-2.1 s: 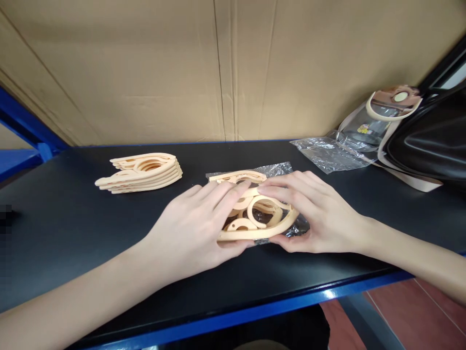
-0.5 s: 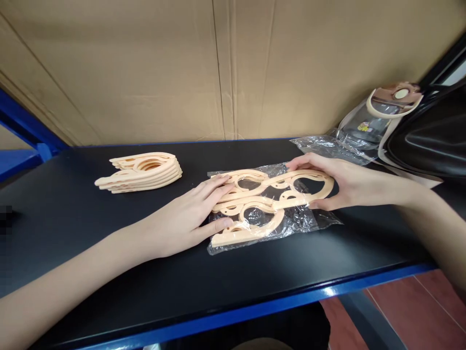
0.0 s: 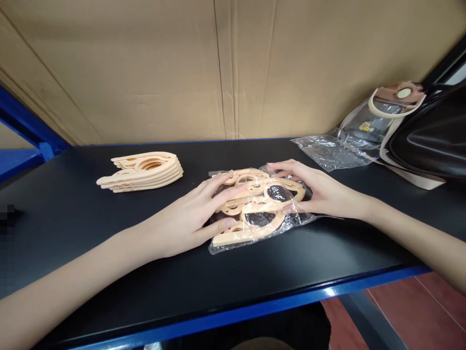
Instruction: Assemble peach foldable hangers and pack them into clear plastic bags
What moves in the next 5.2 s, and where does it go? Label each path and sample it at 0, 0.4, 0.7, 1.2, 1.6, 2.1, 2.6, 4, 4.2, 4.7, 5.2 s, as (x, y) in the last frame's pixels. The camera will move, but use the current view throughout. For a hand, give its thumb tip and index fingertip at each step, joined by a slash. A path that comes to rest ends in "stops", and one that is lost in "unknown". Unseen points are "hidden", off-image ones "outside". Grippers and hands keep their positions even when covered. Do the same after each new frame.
peach foldable hanger: (274, 195) (269, 196) (254, 195) (251, 200) (252, 201) (266, 216) (263, 216) hidden hidden hidden hidden
clear plastic bag of peach hangers: (259, 209) (262, 209) (260, 210) (261, 210) (261, 210) (281, 223) (269, 226) (248, 155) (242, 151) (241, 149) (250, 149)
left hand: (236, 218)/(246, 186) (238, 220)/(250, 196) (237, 222)/(251, 194) (238, 222)/(251, 197) (236, 225)/(250, 197) (253, 253)/(275, 227) (252, 260)/(274, 226) (244, 241)/(258, 203) (244, 240)/(256, 203) stops
right hand: (282, 214)/(266, 169) (299, 207)/(277, 169) (282, 207)/(266, 171) (283, 201)/(267, 174) (288, 178)/(285, 161) (296, 170)/(282, 152) (280, 225)/(260, 191) (245, 158)/(234, 144) (232, 145)/(234, 141) (237, 133)/(236, 139) (298, 123)/(295, 122)

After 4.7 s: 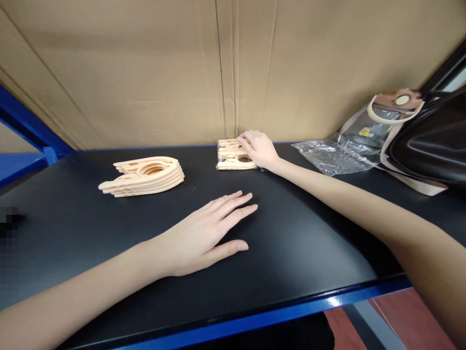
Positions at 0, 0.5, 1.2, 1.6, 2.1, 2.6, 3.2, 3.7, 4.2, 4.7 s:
clear plastic bag of peach hangers: (242, 155) (251, 155) stops
clear plastic bag: (331, 157) (329, 159) (282, 243) (251, 221) (246, 225) (241, 231) (242, 225) (245, 223) (243, 225) (241, 226)
left hand: (244, 247)/(256, 210) (243, 245)/(254, 209) (242, 237)/(240, 218) (218, 220)/(223, 188) (208, 188)/(207, 175) (205, 190)/(201, 183) (213, 192)/(207, 201) (206, 179)/(206, 193) (208, 186)/(211, 183) (208, 182)/(212, 180)
right hand: (237, 139)/(237, 144) (298, 129)/(295, 127) (249, 217)/(263, 215) (249, 210)/(246, 193) (247, 220)/(244, 190) (256, 251)/(238, 192) (250, 245)/(242, 189) (256, 188)/(255, 173) (265, 187)/(264, 171) (262, 186)/(264, 171)

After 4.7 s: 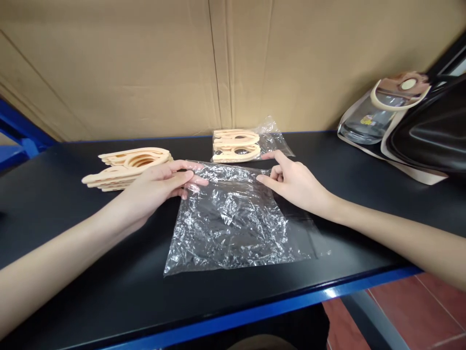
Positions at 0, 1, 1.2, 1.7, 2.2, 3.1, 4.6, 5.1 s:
clear plastic bag: (237, 219) (242, 210) (236, 212) (238, 214) (232, 217) (250, 213) stops
left hand: (201, 173)/(205, 172) (195, 174)/(195, 161) (195, 174)/(193, 159) (195, 175)/(194, 158) (199, 174)/(199, 154) (217, 245)/(218, 181) (207, 258)/(219, 180) (210, 260)/(221, 181)
right hand: (259, 177)/(261, 162) (268, 163)/(269, 156) (271, 166)/(279, 164) (249, 218)/(233, 205) (254, 219)/(229, 187) (255, 253)/(230, 188) (272, 246)/(241, 177) (276, 250)/(242, 183)

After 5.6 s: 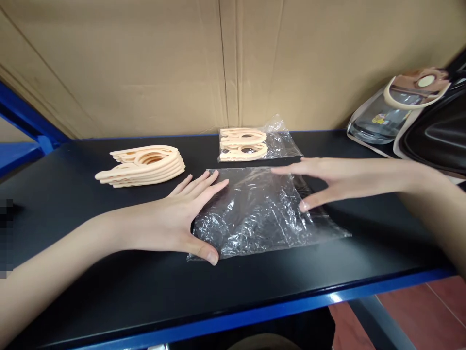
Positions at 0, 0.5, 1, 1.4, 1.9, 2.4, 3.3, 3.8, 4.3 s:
clear plastic bag: (258, 211) (257, 209) (256, 210) (256, 210) (256, 210) (256, 210) (256, 210) (271, 205) (269, 208)
peach foldable hanger: (146, 155) (146, 155) (146, 155) (146, 155) (142, 159) (226, 184) (257, 194) (296, 170) (332, 181)
left hand: (219, 258)/(228, 179) (216, 251)/(224, 175) (159, 155)/(157, 125) (142, 171)/(145, 147) (146, 169)/(143, 142) (215, 204)/(212, 165) (241, 215)/(236, 171) (229, 205)/(224, 165) (227, 213)/(225, 179)
right hand: (302, 207)/(272, 172) (298, 147)/(295, 141) (293, 156)/(284, 153) (291, 160)/(282, 156) (289, 162)/(282, 160) (266, 216)/(249, 169) (261, 216)/(243, 171) (297, 185)/(275, 144) (333, 193)/(302, 160)

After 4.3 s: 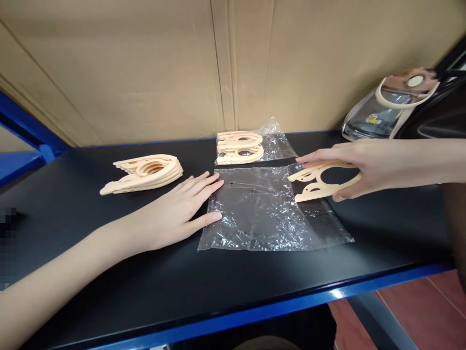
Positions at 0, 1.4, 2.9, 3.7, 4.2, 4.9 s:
clear plastic bag: (266, 209) (254, 204) (238, 231) (233, 234) (229, 241) (225, 248)
peach foldable hanger: (325, 182) (296, 192) (286, 190) (277, 196) (281, 189) (276, 196)
left hand: (224, 216)/(222, 182) (220, 218)/(220, 182) (237, 236)/(249, 204) (236, 238)/(248, 204) (235, 238)/(248, 205) (236, 245)/(255, 206)
right hand: (327, 193)/(296, 162) (300, 206)/(273, 171) (291, 205)/(265, 171) (280, 213)/(259, 178) (280, 205)/(265, 174) (278, 211)/(260, 183)

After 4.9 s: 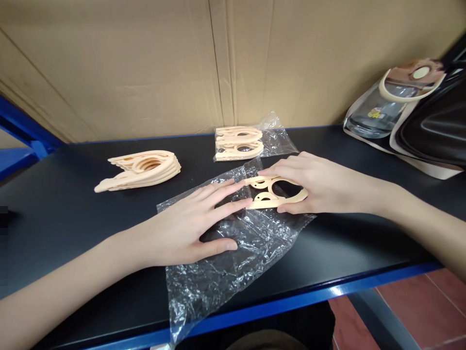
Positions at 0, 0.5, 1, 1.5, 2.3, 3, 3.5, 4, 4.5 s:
clear plastic bag: (224, 245) (209, 258) (203, 265) (207, 261) (206, 254) (206, 255) (248, 235) (246, 234) (244, 233)
peach foldable hanger: (276, 193) (264, 201) (259, 208) (262, 202) (236, 206) (224, 207) (247, 199) (237, 199) (227, 200)
left hand: (235, 243)/(255, 203) (227, 211)/(244, 208) (229, 207)/(232, 204) (234, 221)/(238, 200) (238, 225)/(248, 195) (242, 228)/(248, 193) (229, 217)/(234, 185) stops
right hand: (278, 208)/(260, 180) (265, 223)/(249, 190) (260, 236)/(246, 198) (277, 219)/(258, 190) (256, 219)/(246, 190) (250, 204)/(242, 192) (276, 189)/(264, 179) (269, 202)/(258, 181) (266, 202)/(249, 182)

